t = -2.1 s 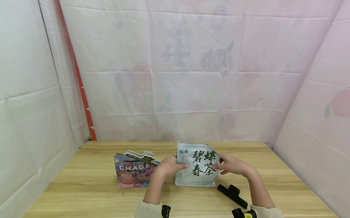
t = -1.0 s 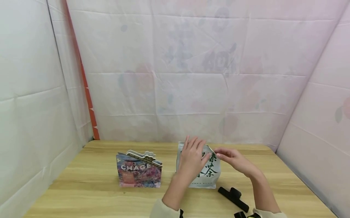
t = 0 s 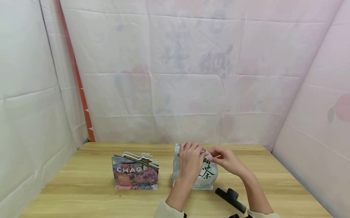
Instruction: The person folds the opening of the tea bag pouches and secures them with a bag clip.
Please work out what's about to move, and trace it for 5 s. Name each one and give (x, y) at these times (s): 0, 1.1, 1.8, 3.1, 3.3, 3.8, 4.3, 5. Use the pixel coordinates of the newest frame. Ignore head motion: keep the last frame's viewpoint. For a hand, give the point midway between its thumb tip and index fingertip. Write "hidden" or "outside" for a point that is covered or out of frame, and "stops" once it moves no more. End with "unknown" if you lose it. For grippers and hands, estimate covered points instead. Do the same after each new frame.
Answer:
right hand: (214, 160) (220, 165) (218, 161) (212, 158) (212, 158) (213, 162) stops

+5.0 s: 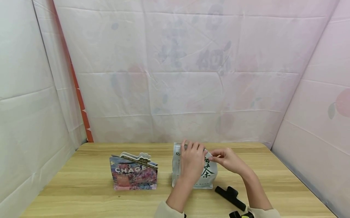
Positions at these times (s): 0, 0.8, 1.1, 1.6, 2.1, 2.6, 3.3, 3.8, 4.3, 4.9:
black bag clip: (230, 197) (230, 197) (230, 197) (230, 197) (230, 197) (230, 197) (230, 197) (231, 198) (232, 193) (232, 183)
right hand: (214, 161) (216, 164) (216, 163) (214, 160) (213, 159) (213, 157) (225, 160) (235, 191) (237, 188) (238, 183)

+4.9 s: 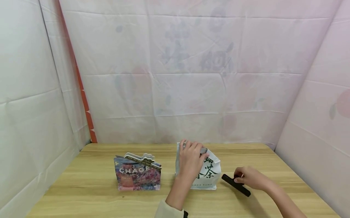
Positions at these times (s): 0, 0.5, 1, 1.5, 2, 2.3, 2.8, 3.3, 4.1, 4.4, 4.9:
black bag clip: (236, 184) (234, 171) (231, 162) (228, 153) (225, 148) (222, 146) (220, 145) (218, 148) (214, 153) stops
left hand: (213, 152) (213, 152) (214, 152) (214, 152) (214, 152) (214, 153) (214, 152) (214, 152) (213, 153) (213, 153) (199, 149)
right hand: (242, 183) (241, 170) (240, 160) (239, 152) (237, 147) (236, 145) (235, 144) (231, 147) (226, 153) stops

